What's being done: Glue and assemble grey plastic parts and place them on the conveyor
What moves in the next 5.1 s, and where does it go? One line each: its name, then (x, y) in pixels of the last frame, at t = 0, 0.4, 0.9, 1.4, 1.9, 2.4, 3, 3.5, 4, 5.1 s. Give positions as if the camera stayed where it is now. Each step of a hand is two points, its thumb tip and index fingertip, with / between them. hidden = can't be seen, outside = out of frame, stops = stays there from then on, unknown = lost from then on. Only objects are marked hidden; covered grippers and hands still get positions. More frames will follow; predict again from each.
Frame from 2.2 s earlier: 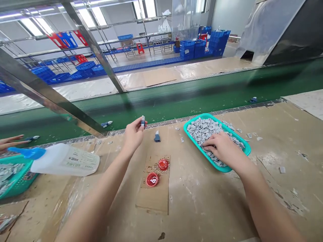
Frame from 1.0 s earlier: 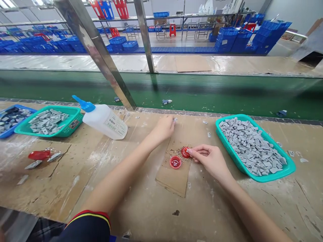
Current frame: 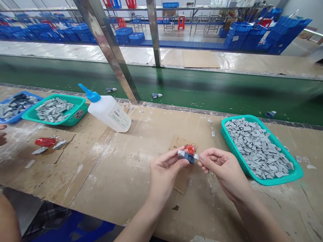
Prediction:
blue and grey plastic assembly: (186, 156) (190, 159) (207, 142) (189, 93) (116, 71) stops
white glue bottle with blue nozzle: (109, 113) (109, 113) (109, 113) (109, 113) (106, 110) (140, 120) (159, 119) (161, 118) (161, 120) (127, 107)
small grey plastic piece: hidden hidden hidden hidden hidden hidden hidden hidden (234, 144) (196, 149)
left hand: (189, 160)/(185, 147) (192, 163)/(188, 150) (203, 148)/(202, 133) (179, 104)/(185, 98) (135, 108)/(95, 91) (143, 124)/(137, 109) (162, 124)/(178, 122) (163, 123)/(180, 122) (160, 124)/(178, 123) unknown
right hand: (199, 157)/(199, 160) (196, 161)/(198, 165) (222, 147)/(215, 151) (252, 146)/(251, 142) (263, 142)/(255, 143) (258, 140)/(255, 142) (256, 143)/(256, 141) (256, 145)/(259, 143) (239, 148)/(234, 147) (200, 147)/(197, 150)

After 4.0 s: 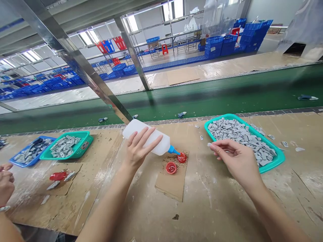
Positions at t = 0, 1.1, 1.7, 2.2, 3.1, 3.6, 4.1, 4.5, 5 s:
blue and grey plastic assembly: (182, 114) (182, 114) (159, 114) (174, 149) (184, 158) (185, 153) (168, 146) (159, 139) (154, 139)
white glue bottle with blue nozzle: (147, 137) (120, 133) stops
small grey plastic piece: (209, 145) (183, 155) (191, 153) (194, 151) (189, 160) hidden hidden hidden hidden
right hand: (212, 147)/(212, 147) (183, 154)/(186, 157) (193, 152)/(193, 156) (196, 151)/(196, 153) (188, 158)/(193, 158) (192, 154)/(190, 159) (244, 135)/(243, 133) (228, 141)/(230, 139) (227, 133)/(225, 132)

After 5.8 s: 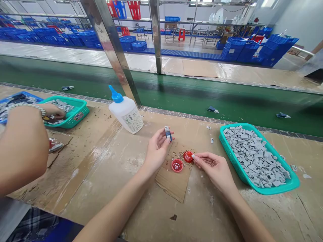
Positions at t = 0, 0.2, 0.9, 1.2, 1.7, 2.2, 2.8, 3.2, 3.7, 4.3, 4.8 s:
blue and grey plastic assembly: (168, 134) (167, 135) (191, 107) (202, 93) (202, 93) (202, 93) (202, 93) (202, 93) hidden hidden hidden
blue and grey plastic assembly: (213, 110) (213, 110) (213, 110) (213, 102) (233, 146) (215, 161) (220, 163) (242, 150) (224, 148) (205, 144) (194, 108)
small grey plastic piece: (193, 156) (193, 157) (203, 153) (209, 152) (222, 154) (208, 166) (206, 169) hidden hidden hidden hidden
left hand: (173, 137)/(171, 129) (173, 138)/(171, 130) (181, 105)/(186, 94) (191, 109)/(199, 103) (196, 152)/(190, 141) (202, 169)/(193, 161) (207, 176)/(203, 165) (195, 157)/(191, 143) (182, 151)/(177, 140) (174, 149)/(169, 137) (178, 116)/(181, 108)
right hand: (195, 158)/(194, 158) (195, 159)/(194, 158) (207, 154)/(204, 152) (213, 153)/(211, 149) (228, 156)/(230, 151) (214, 165)/(214, 156) (207, 169)/(206, 159) (250, 151)/(245, 153) (246, 157)/(244, 159) (246, 148)/(245, 139) (215, 155)/(211, 155)

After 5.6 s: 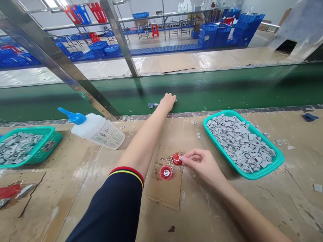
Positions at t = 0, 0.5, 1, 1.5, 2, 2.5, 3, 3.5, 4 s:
blue and grey plastic assembly: (175, 100) hidden (199, 169) (222, 168) (194, 119) (172, 98) (166, 103) (84, 125) (84, 125)
small grey plastic piece: (180, 157) (194, 151) (193, 160) (196, 162) hidden hidden hidden hidden hidden
left hand: (171, 104)/(176, 100) (170, 134)/(167, 126) (189, 165)/(181, 153) (196, 168)/(192, 155) (174, 125)/(174, 115) (165, 105)/(169, 99) (167, 106)/(166, 97) (186, 180)/(188, 175) (187, 194)/(200, 194)
right hand: (181, 158)/(183, 160) (196, 154)/(195, 156) (197, 161)/(196, 162) (198, 162)/(198, 162) (224, 142)/(222, 133) (215, 160)/(213, 143) (217, 185)/(217, 149) outside/(201, 179) outside/(196, 204)

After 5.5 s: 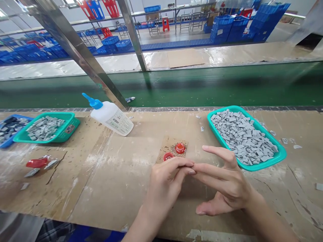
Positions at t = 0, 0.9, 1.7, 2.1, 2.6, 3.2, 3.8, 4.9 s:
left hand: (190, 168)/(197, 169) (193, 168)/(199, 165) (200, 175)/(208, 167) (204, 176)/(212, 177) (206, 171)/(213, 176) (207, 171)/(213, 171) (211, 170)/(219, 163) (218, 170)/(217, 163)
right hand: (196, 215)/(193, 177) (199, 208)/(198, 176) (223, 217)/(204, 184) (229, 204)/(212, 186) (242, 183)/(218, 183) (242, 185)/(219, 183) (264, 171)/(228, 182) (268, 192)/(226, 180)

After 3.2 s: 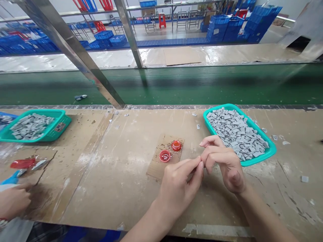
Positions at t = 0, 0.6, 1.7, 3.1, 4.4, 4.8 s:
left hand: (202, 167)/(208, 167) (206, 166)/(213, 159) (213, 166)/(212, 159) (194, 163)/(201, 160) (209, 172)/(214, 166) (208, 172)/(217, 166)
right hand: (235, 179)/(214, 178) (256, 165)/(222, 177) (259, 185)/(220, 176) (198, 213)/(202, 178) (250, 208)/(228, 192) (263, 163)/(232, 176)

